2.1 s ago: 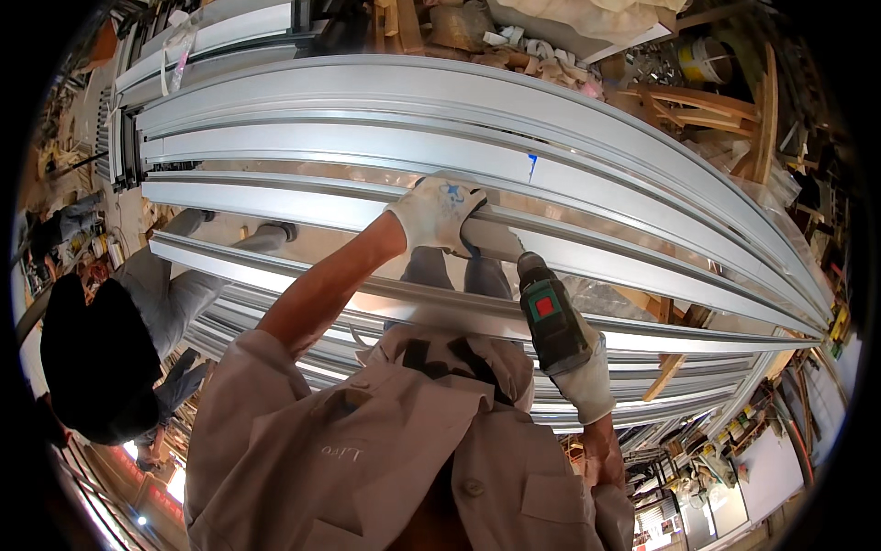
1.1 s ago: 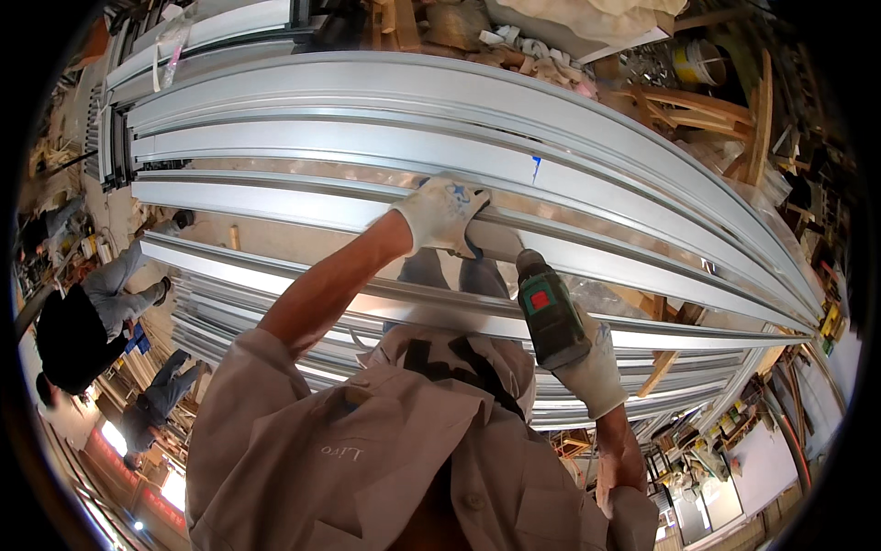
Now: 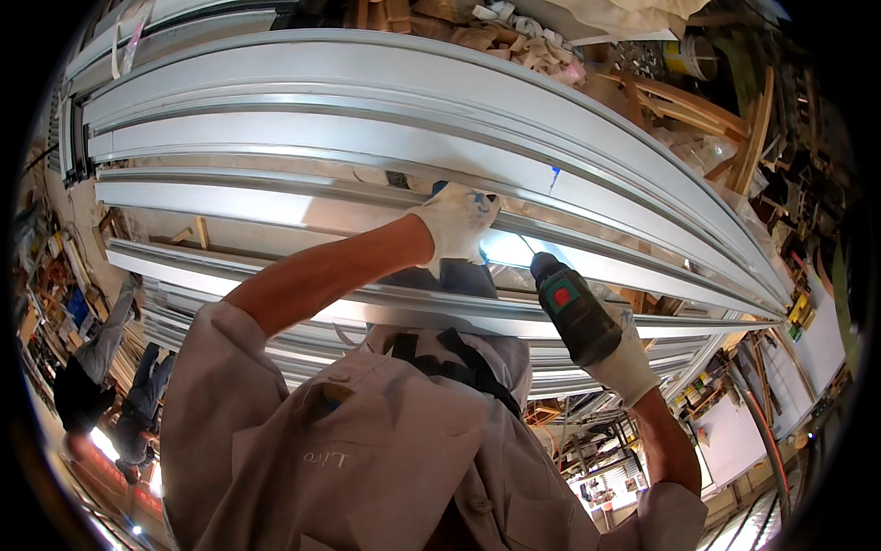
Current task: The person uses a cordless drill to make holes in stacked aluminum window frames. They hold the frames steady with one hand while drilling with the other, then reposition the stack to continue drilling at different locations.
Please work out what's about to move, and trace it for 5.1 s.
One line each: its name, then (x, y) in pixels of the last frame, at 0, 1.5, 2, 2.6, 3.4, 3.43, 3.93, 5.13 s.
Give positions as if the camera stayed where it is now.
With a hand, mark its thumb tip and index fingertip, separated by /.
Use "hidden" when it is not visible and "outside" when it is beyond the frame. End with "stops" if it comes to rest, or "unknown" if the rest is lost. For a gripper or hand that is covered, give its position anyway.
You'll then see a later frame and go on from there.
left hand: (474, 263)/(486, 203) (474, 259)/(483, 205) (470, 249)/(484, 205) (468, 246)/(485, 215) (462, 244)/(481, 213) (462, 244)/(481, 213) (474, 247)/(483, 214) (481, 256)/(485, 214)
right hand: (566, 347)/(579, 299) (575, 335)/(579, 308) stops

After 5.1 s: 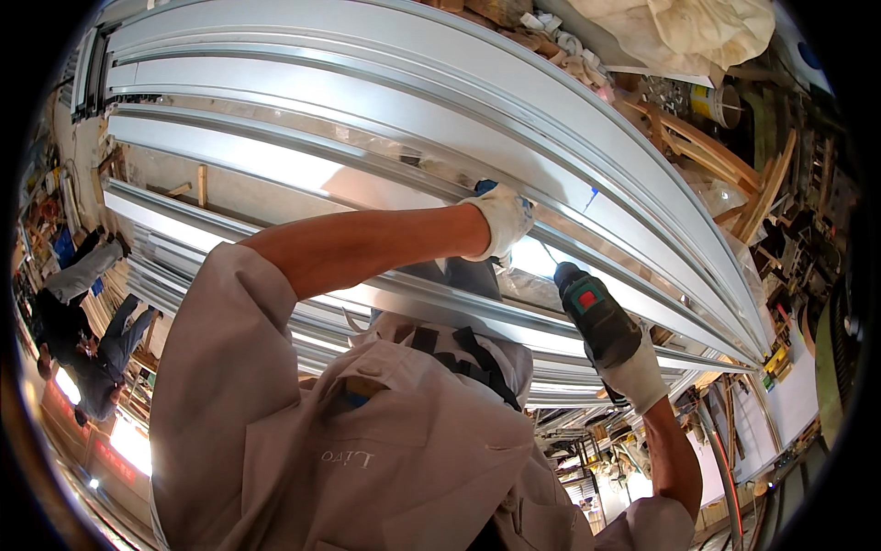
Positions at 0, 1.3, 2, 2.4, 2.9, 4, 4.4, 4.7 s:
green and black cordless drill: (597, 314) (575, 339) (599, 314) (598, 312) (593, 315) (581, 299) (609, 352) (575, 370)
left hand: (500, 260)/(509, 219) (497, 266)/(514, 208) (497, 263)/(517, 208) (492, 264)/(516, 206) (494, 246)/(505, 219) (497, 263)/(523, 207) (495, 265)/(518, 198) (524, 260)/(534, 202)
right hand: (586, 347)/(594, 317) (566, 363)/(578, 331) (584, 349)/(592, 318) (585, 348)/(592, 314) (584, 344)/(587, 320) (564, 332)/(578, 303) (578, 386)/(588, 359) (547, 398)/(556, 376)

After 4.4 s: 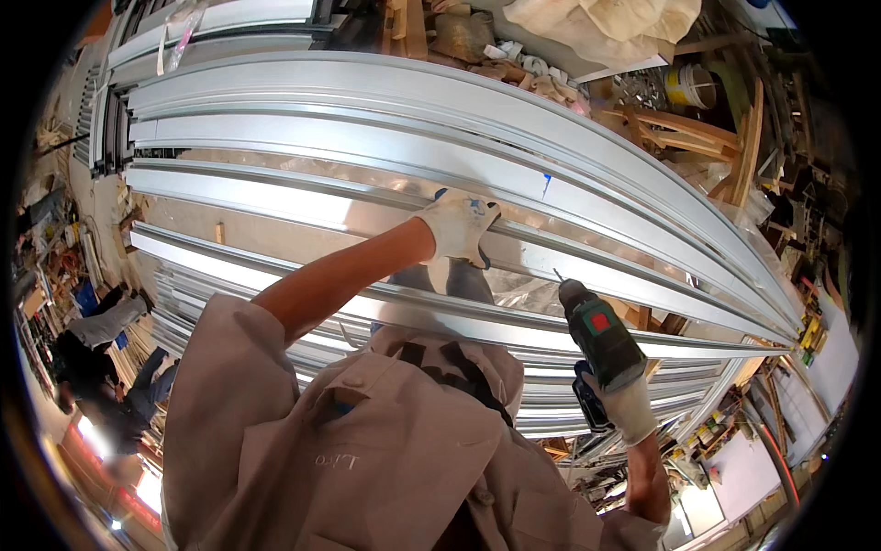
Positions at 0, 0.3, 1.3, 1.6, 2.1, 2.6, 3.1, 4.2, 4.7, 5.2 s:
green and black cordless drill: (603, 336) (575, 366) (551, 333) (550, 329) (549, 329) (547, 326) (545, 333) (529, 343) stops
left hand: (479, 272)/(494, 208) (506, 263)/(508, 208) (492, 222)/(494, 212) (494, 222)/(493, 211) (495, 222)/(491, 213) (496, 229)/(488, 218) (493, 230)/(466, 222) (485, 240)/(471, 226) stops
right hand: (576, 376)/(582, 348) (550, 397)/(557, 374) (534, 366)/(547, 334) (534, 364)/(546, 331) (536, 361)/(546, 333) (539, 354)/(548, 329) (539, 355)/(550, 335) (510, 363)/(536, 326) stops

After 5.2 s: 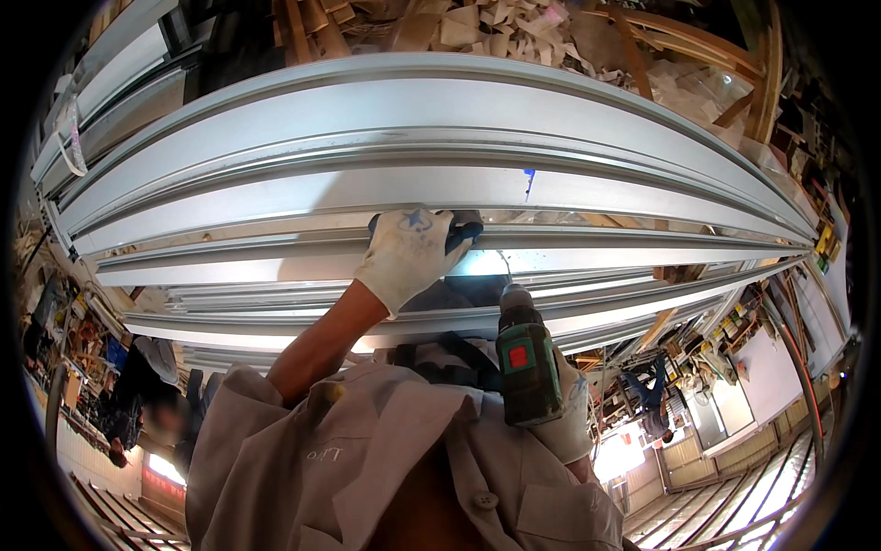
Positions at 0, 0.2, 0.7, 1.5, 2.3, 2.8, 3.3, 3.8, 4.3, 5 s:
green and black cordless drill: (526, 362) (526, 363) (524, 364) (531, 330) (524, 393) (514, 390) (513, 387) (512, 385) (507, 390) (505, 390)
left hand: (464, 242)/(445, 221) (464, 243)/(444, 220) (466, 243)/(448, 223) (466, 235)/(443, 217) (454, 309)/(446, 281) (454, 294)/(434, 278) stops
right hand: (506, 386)/(530, 345) (504, 387)/(531, 341) (509, 383)/(530, 350) (515, 365)/(529, 340) (514, 418)/(527, 390) (505, 413)/(517, 385) stops

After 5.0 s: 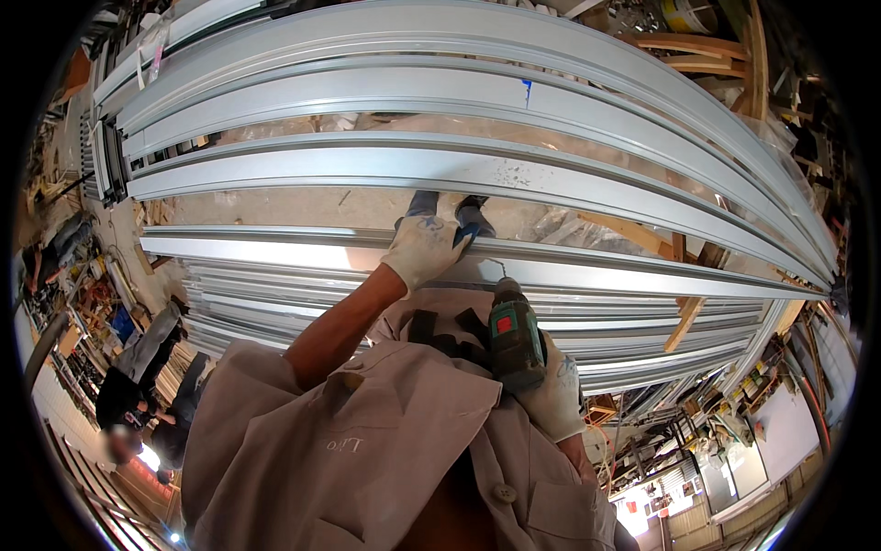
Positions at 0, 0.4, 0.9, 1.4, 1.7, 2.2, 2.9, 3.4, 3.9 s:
green and black cordless drill: (513, 335) (516, 336) (517, 335) (519, 335) (519, 332) (518, 331) (516, 332) (517, 334) (516, 312)
right hand: (507, 365)/(525, 335) (508, 367)/(525, 337) (508, 367)/(525, 335) (510, 362)/(524, 335) (510, 358)/(525, 327) (507, 353)/(518, 335) (506, 357)/(519, 333) (506, 360)/(518, 339) (505, 336)/(517, 317)

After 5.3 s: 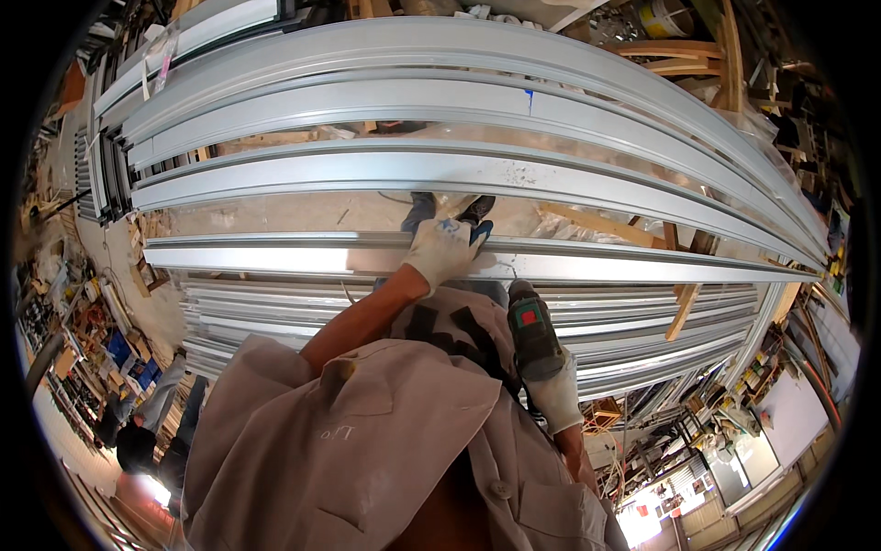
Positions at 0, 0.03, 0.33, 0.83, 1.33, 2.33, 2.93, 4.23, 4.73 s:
green and black cordless drill: (533, 331) (532, 331) (532, 329) (529, 329) (527, 328) (517, 328) stops
left hand: (487, 243)/(470, 235) (487, 241)/(469, 236) (484, 237)/(464, 239) (481, 237)/(458, 239) (474, 236)/(474, 225) (474, 271)/(453, 243) (463, 282)/(454, 243) stops
right hand: (512, 362)/(534, 345) (511, 363)/(534, 345) (511, 360)/(533, 342) (514, 359)/(530, 340) (510, 356)/(526, 337) (502, 352)/(526, 318) (501, 354)/(513, 341) stops

